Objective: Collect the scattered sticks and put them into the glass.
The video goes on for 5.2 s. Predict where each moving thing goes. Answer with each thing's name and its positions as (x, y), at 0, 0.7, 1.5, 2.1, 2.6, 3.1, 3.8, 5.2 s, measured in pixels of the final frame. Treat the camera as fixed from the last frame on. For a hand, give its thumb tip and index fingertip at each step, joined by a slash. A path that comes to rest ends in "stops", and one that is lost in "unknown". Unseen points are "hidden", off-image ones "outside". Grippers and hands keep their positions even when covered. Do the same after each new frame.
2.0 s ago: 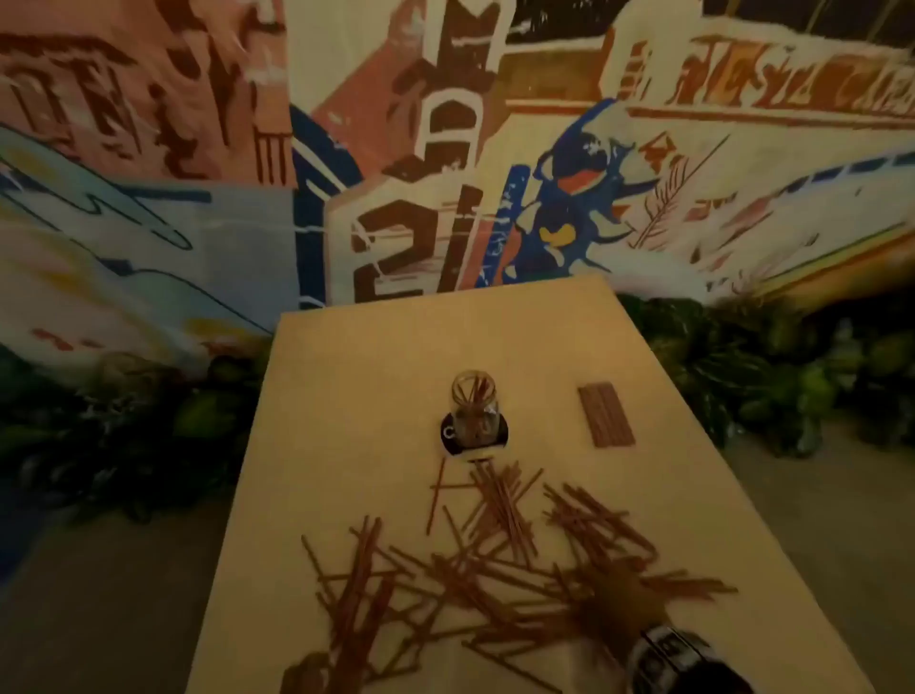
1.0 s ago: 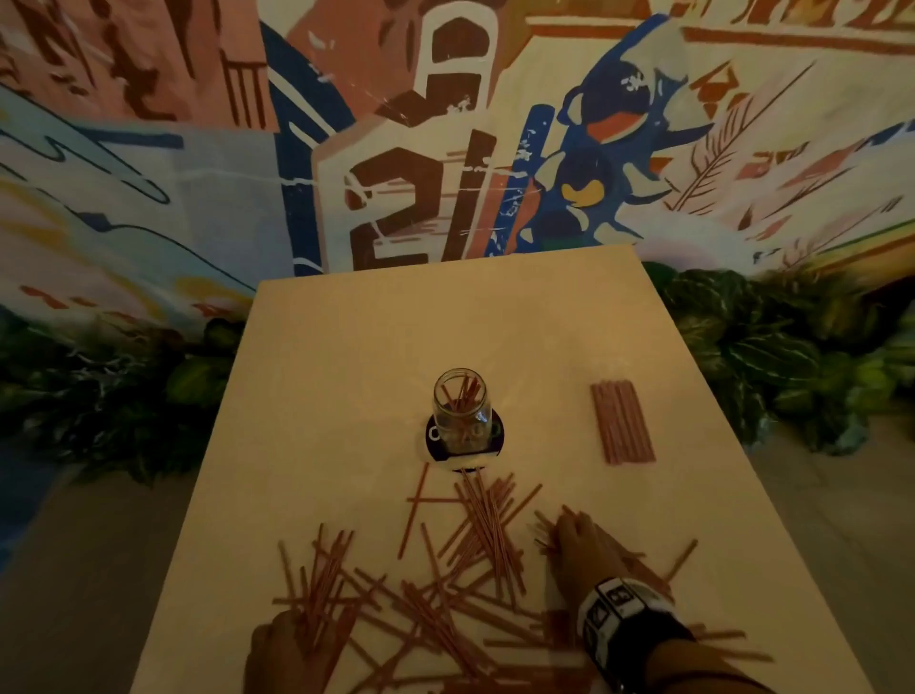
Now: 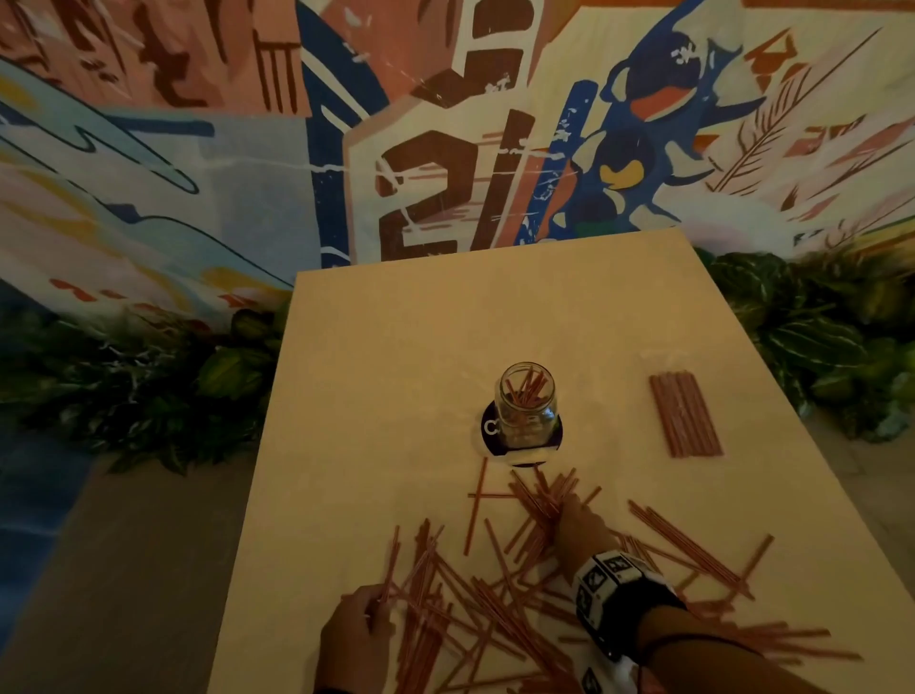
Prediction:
bunch of red sticks: (550, 501) (546, 504) (537, 528) (511, 568) (505, 587) (528, 547) (526, 534) (545, 488)
left hand: (387, 600)/(395, 586) (376, 634)/(379, 624) (412, 638)/(418, 644) (475, 605)/(466, 604) (470, 590)/(467, 607) (465, 563)/(463, 586) (526, 568)/(524, 537) (471, 486)/(541, 508)
right hand: (558, 516)/(567, 501) (539, 526)/(547, 479) (527, 546)/(539, 529) (504, 581)/(517, 589) (501, 611)/(521, 605) (515, 557)/(513, 571) (497, 537)/(499, 553) (498, 472)/(493, 493)

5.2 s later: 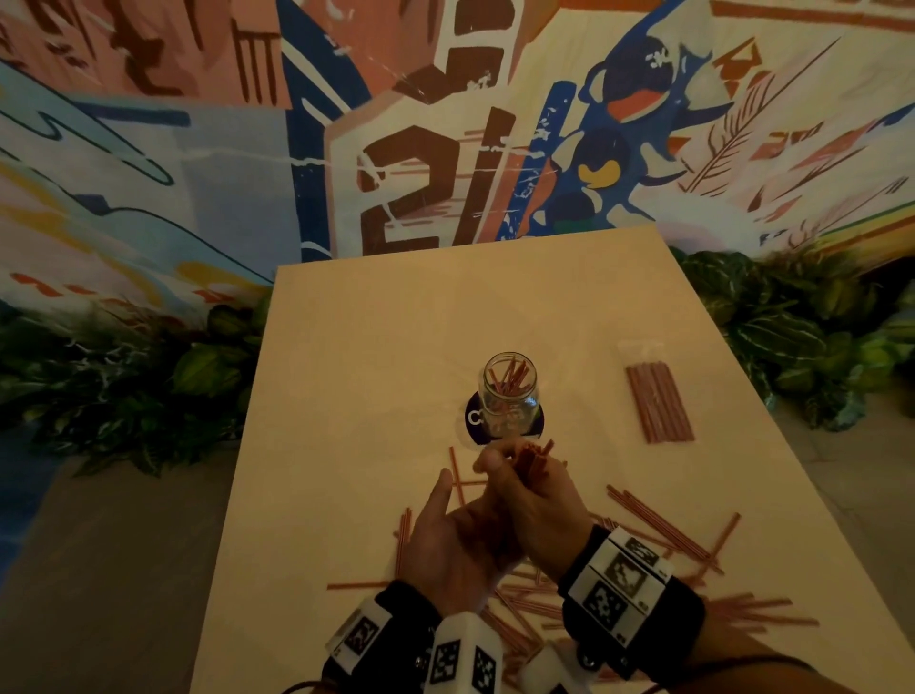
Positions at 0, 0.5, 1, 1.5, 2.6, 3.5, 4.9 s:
bunch of red sticks: (528, 469) (529, 332) (509, 381) stops
bunch of red sticks: hidden hidden hidden (603, 620) (567, 640) (448, 573) (537, 517)
left hand: (456, 470)/(524, 489) (434, 644)/(392, 582) (440, 651)/(411, 609) (431, 626)/(423, 620) (404, 596)/(397, 606) (351, 587)/(359, 605) (497, 541)/(502, 569)
right hand: (483, 454)/(478, 474) (522, 287)/(507, 322) (494, 377)/(533, 336) (599, 626)/(589, 603) (598, 677)/(584, 640) (454, 591)/(466, 564) (511, 478)/(507, 518)

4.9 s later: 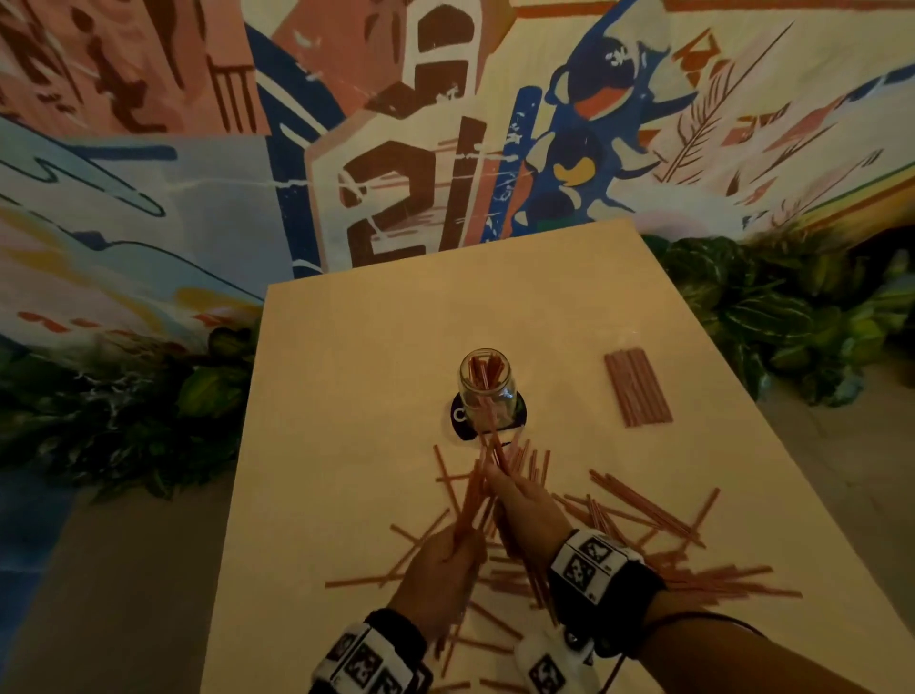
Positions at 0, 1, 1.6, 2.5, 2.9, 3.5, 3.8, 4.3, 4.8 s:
bunch of red sticks: (512, 501) (518, 497) (484, 495) (498, 438) (503, 428) (510, 425) (520, 427) (558, 404) (496, 457)
left hand: (476, 526)/(480, 552) (473, 534)/(466, 563) (511, 574)/(506, 541) (439, 509)/(497, 542) (456, 511)/(497, 520) (501, 531)/(509, 509) (491, 523)/(501, 521) (410, 516)/(429, 518) (447, 480)/(480, 477)
right hand: (486, 466)/(483, 504) (500, 457)/(481, 486) (458, 479)/(468, 501) (477, 413)/(470, 435) (475, 404)/(465, 430) (487, 400)/(480, 415) (501, 397)/(491, 417) (552, 369)/(543, 397) (462, 438)/(469, 437)

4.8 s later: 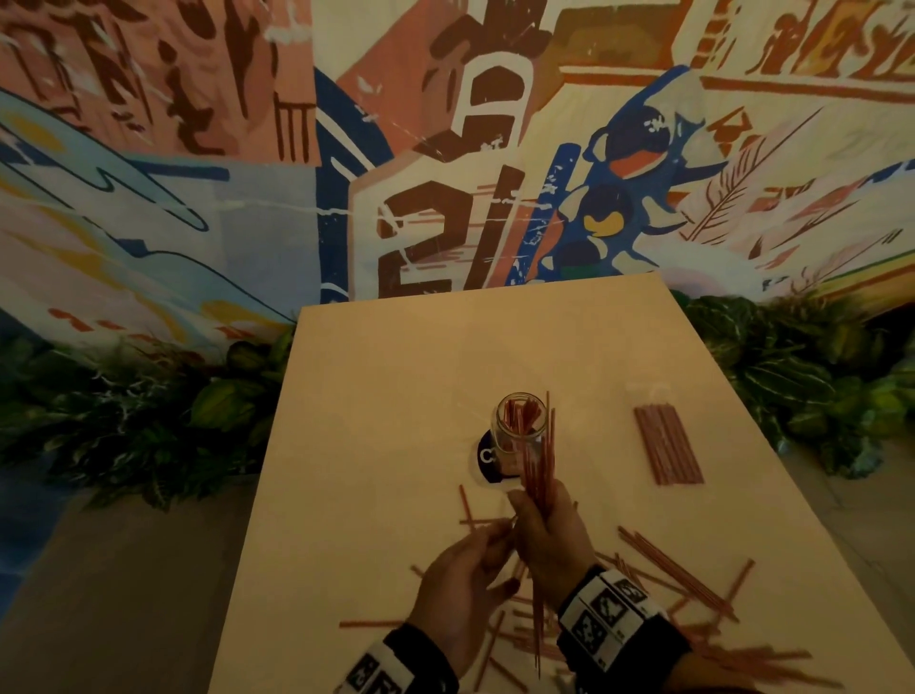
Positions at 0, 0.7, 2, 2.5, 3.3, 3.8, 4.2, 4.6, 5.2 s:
bunch of red sticks: (539, 508) (524, 490) (547, 490) (511, 523) (545, 495) (552, 508) (556, 517) (560, 527) (541, 521)
left hand: (484, 527)/(517, 526) (469, 550)/(525, 589) (464, 499)/(507, 530) (490, 429)/(513, 443) (497, 529)/(550, 533) (528, 524)/(566, 524) (536, 517)/(565, 524) (528, 528)/(569, 529) (519, 516)/(550, 509)
right hand: (506, 485)/(511, 484) (509, 461)/(487, 496) (534, 458)/(520, 487) (484, 540)/(488, 568) (509, 490)/(502, 506) (507, 508)/(510, 514) (505, 532)/(502, 520) (517, 507)/(515, 518) (490, 517)/(491, 517)

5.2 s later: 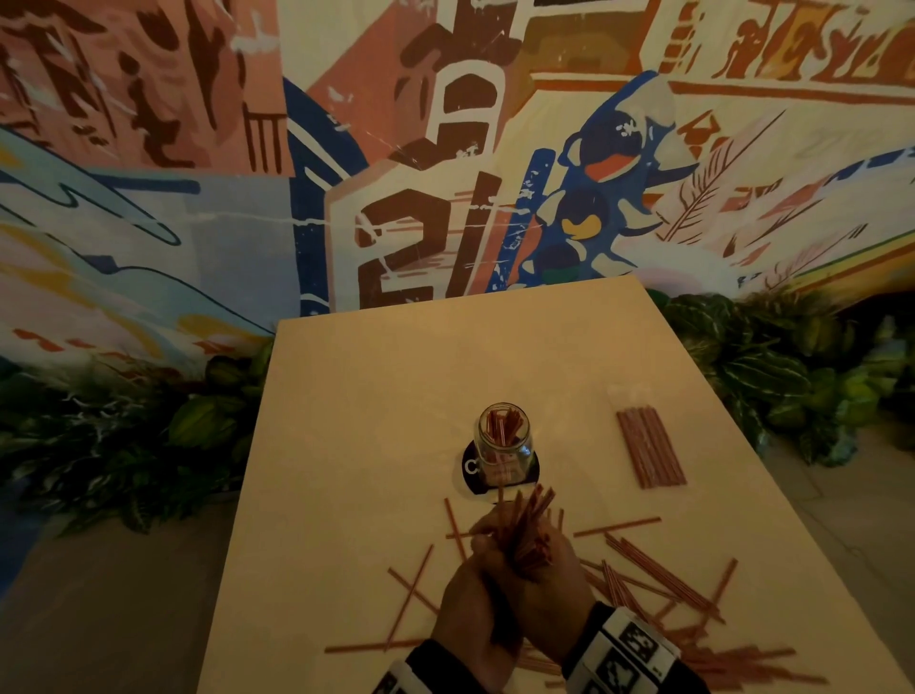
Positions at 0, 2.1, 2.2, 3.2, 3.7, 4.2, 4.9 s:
bunch of red sticks: (525, 537) (509, 408) (506, 418) hidden hidden hidden hidden
bunch of red sticks: hidden hidden hidden (595, 616) (648, 558) (637, 570) (619, 620)
right hand: (472, 537)/(473, 537) (492, 384)/(486, 392) (488, 401)/(490, 396) (598, 623)/(609, 616) (648, 571)/(657, 559) (640, 581)/(643, 566) (622, 632)/(622, 609)

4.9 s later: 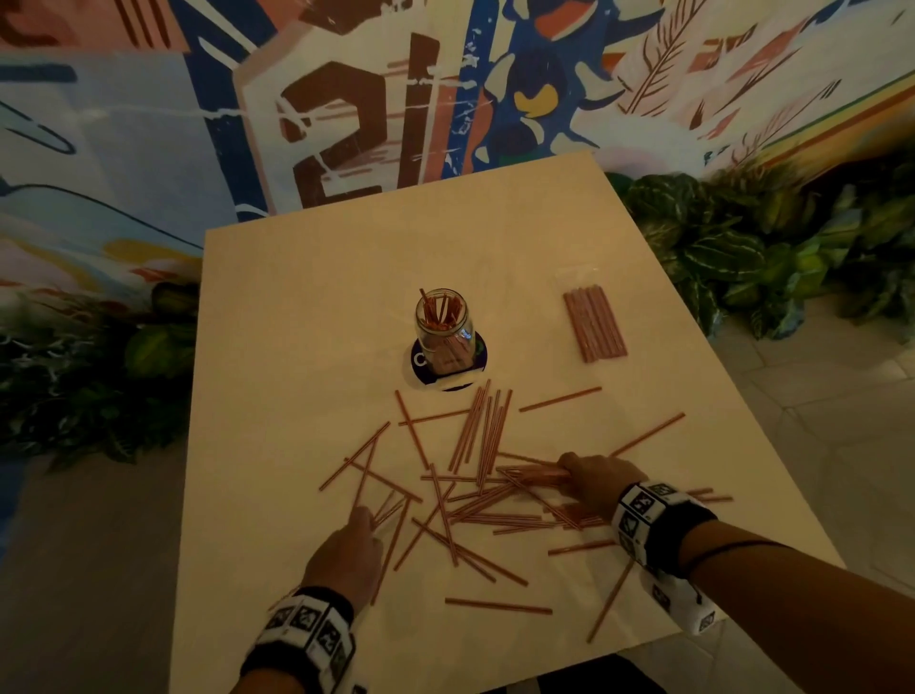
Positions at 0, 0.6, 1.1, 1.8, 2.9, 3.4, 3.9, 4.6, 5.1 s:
bunch of red sticks: (558, 475) (549, 461) (593, 501) (494, 443) (441, 447) (461, 415) hidden hidden hidden
left hand: (376, 530)/(369, 518) (436, 532)/(426, 533) (397, 556)/(391, 543) (402, 510)/(403, 514) (374, 412)/(397, 405) (378, 410)/(437, 434) unknown
right hand: (559, 483)/(562, 467) (554, 468)/(559, 458) (600, 506)/(601, 495) (469, 450)/(467, 473) (414, 468)/(417, 480) (445, 410)/(441, 427) unknown

